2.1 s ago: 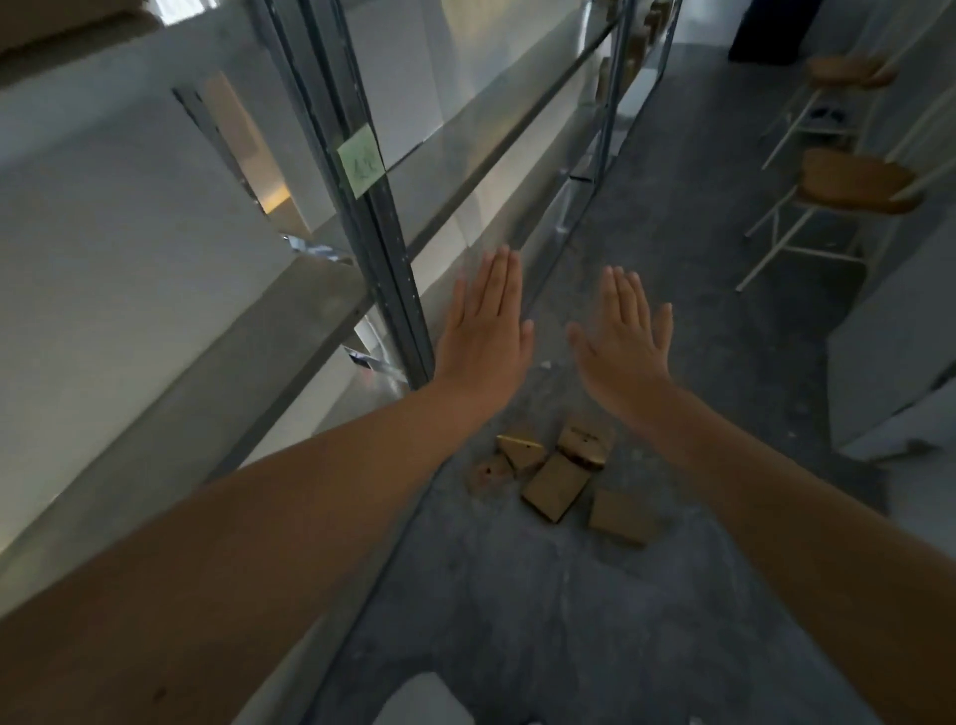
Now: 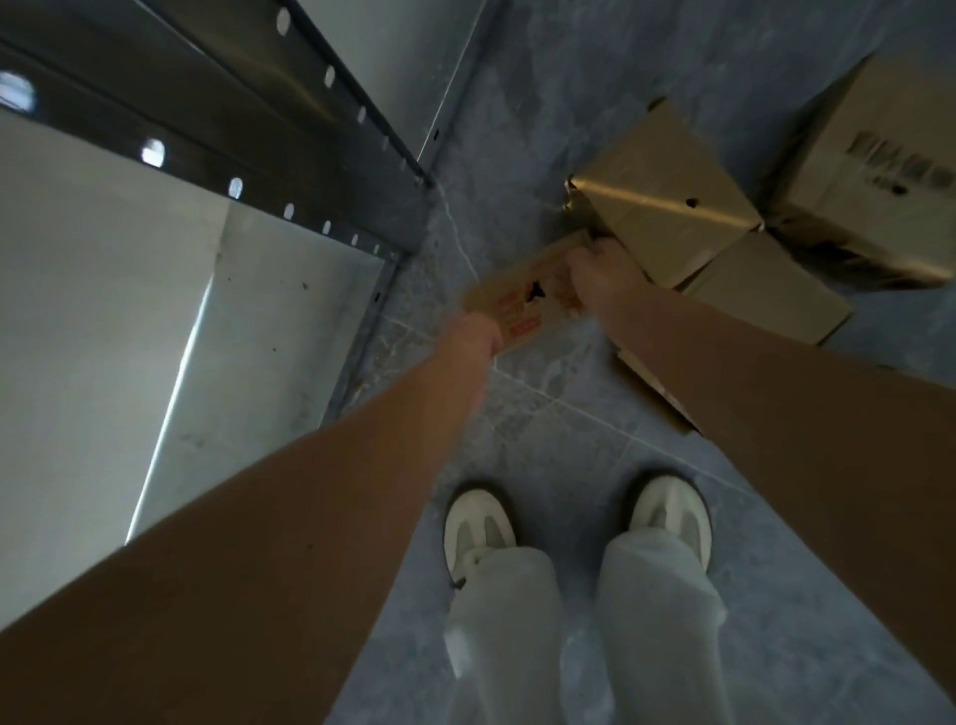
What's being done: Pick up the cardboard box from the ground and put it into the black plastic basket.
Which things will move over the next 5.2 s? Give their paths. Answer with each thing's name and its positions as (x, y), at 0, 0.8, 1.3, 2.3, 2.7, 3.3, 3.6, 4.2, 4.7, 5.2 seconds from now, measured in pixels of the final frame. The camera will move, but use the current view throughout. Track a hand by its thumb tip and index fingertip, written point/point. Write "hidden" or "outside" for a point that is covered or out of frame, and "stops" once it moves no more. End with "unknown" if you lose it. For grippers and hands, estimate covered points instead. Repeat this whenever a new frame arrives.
small cardboard box with red print and torn white label: (530, 294) hidden hidden hidden hidden hidden hidden hidden hidden outside

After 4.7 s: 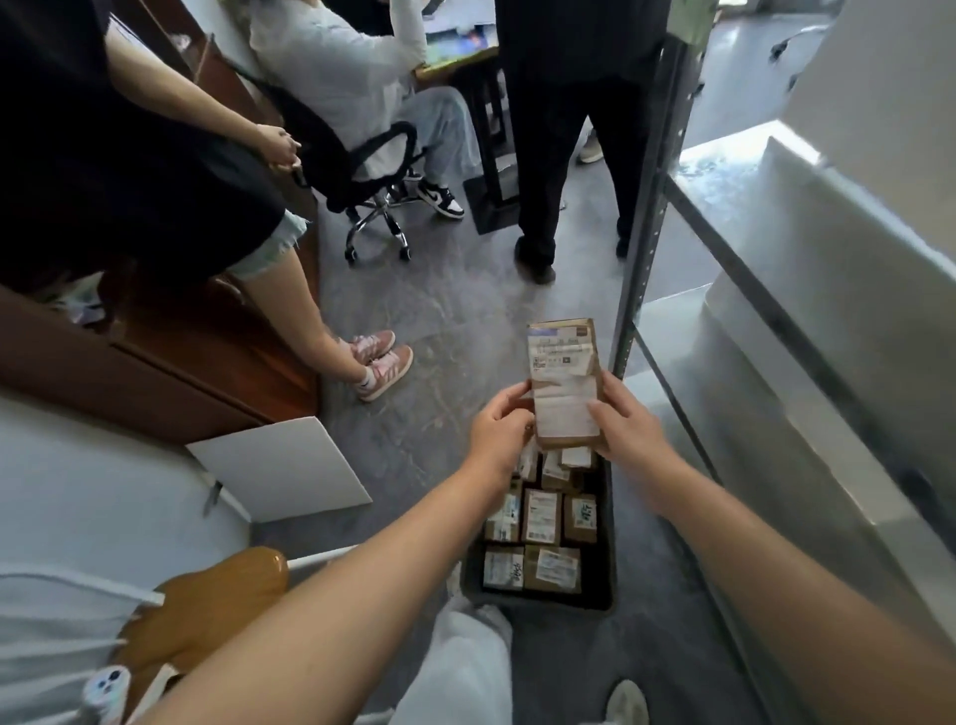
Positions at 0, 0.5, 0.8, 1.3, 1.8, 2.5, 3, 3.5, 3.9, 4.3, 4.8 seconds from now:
small cardboard box with red print and torn white label: (565, 383) (520, 400) (517, 434) (530, 447) (534, 440) (518, 416) (518, 416) hidden hidden hidden hidden
left hand: (532, 421)/(541, 386) (518, 446)/(519, 424) (518, 477)/(525, 455) (534, 486)/(534, 468) (543, 482)/(538, 459) (526, 425)/(522, 415) (455, 125)/(450, 72) unknown
right hand: (589, 401)/(583, 361) (550, 417)/(554, 415) (529, 461)/(544, 446) (534, 478)/(546, 456) (543, 469)/(553, 454) (544, 427)/(551, 416) (535, 133)/(564, 69) unknown

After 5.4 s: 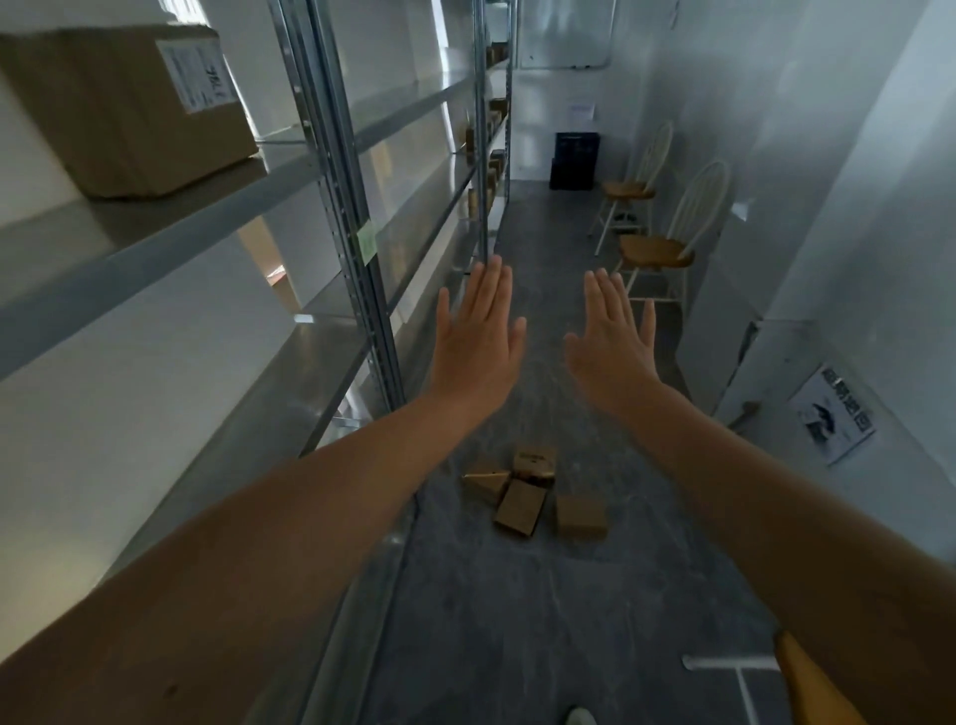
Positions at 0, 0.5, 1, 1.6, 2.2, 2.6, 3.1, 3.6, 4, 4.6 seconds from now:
taped cardboard box with label marked 786: (484, 481) (484, 481) (484, 481) (484, 481) (484, 481) (484, 481) (492, 480) (494, 364) (514, 234) (464, 241)
left hand: (517, 314)/(502, 264) (570, 267)/(554, 233) (581, 273)/(569, 247) (526, 278)/(519, 261) (486, 381)/(480, 373) (486, 455)/(477, 448) (481, 470)/(476, 470) (470, 343)/(480, 351) (498, 211)/(494, 227) (478, 263)/(473, 262)
right hand: (575, 330)/(598, 267) (604, 284)/(620, 239) (602, 294)/(614, 262) (550, 287)/(561, 267) (523, 396)/(529, 385) (517, 463)/(520, 454) (500, 485)/(501, 485) (520, 344)/(517, 365) (537, 229)/(538, 237) (495, 218)/(485, 226)

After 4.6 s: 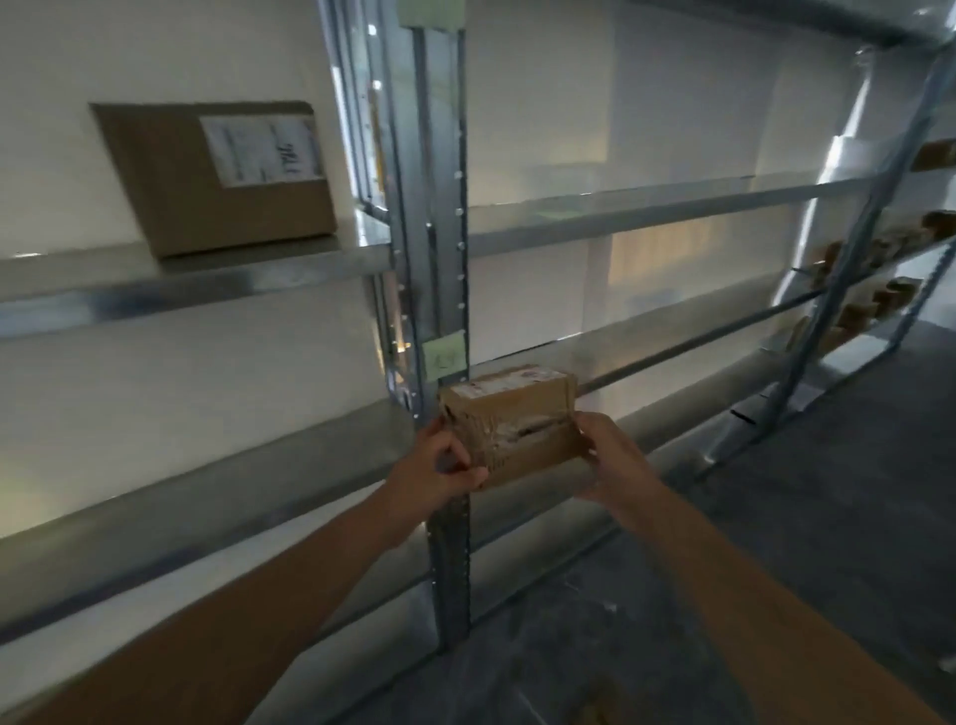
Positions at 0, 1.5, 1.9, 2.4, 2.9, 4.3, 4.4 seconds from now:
taped cardboard box with label marked 786: (514, 423) hidden hidden hidden hidden outside outside

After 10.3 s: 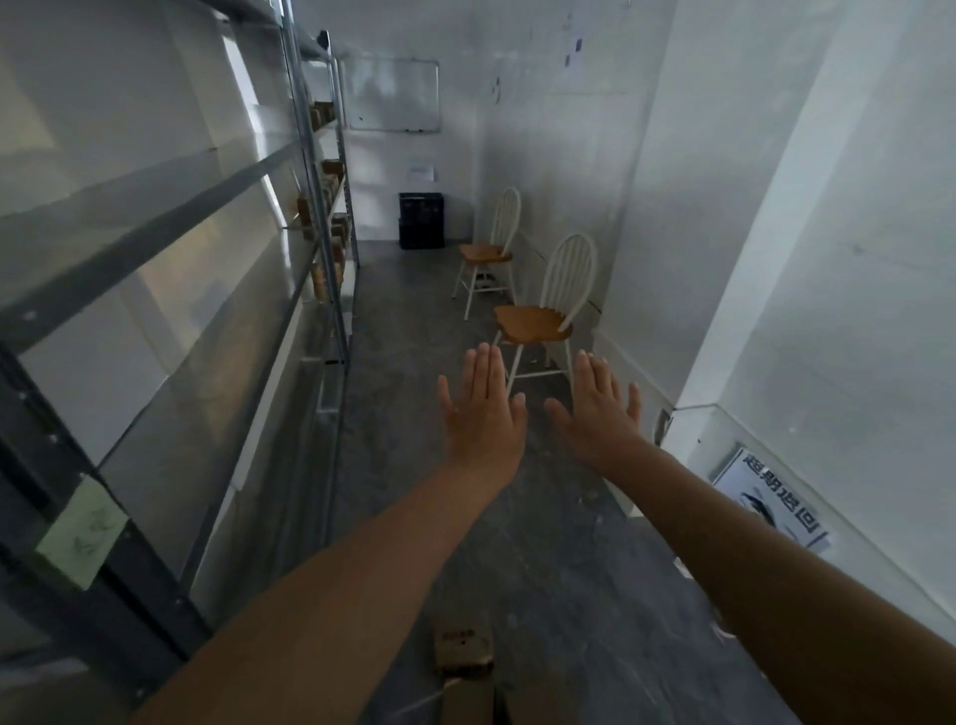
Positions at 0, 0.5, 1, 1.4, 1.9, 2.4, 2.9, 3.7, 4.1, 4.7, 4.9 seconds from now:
plain cardboard box with scribbled white label: (541, 706) (541, 706) (541, 706) (541, 706) (541, 706) (539, 715) (529, 574) (456, 421) (422, 498) outside hidden
left hand: (515, 389)/(487, 345) (556, 386)/(535, 352) (556, 408)/(534, 382) (502, 495)/(479, 476) (506, 653)/(489, 643) (508, 703)/(508, 718) (490, 565)/(499, 578) (439, 454)/(387, 473) (486, 575)/(396, 570) outside unknown
right hand: (548, 397)/(584, 348) (569, 388)/(594, 351) (578, 420)/(586, 388) (557, 502)/(561, 475) (571, 640)/(578, 625) (556, 683)/(565, 696) (552, 550)/(555, 565) (496, 395)/(496, 394) (451, 472)/(428, 432) outside outside

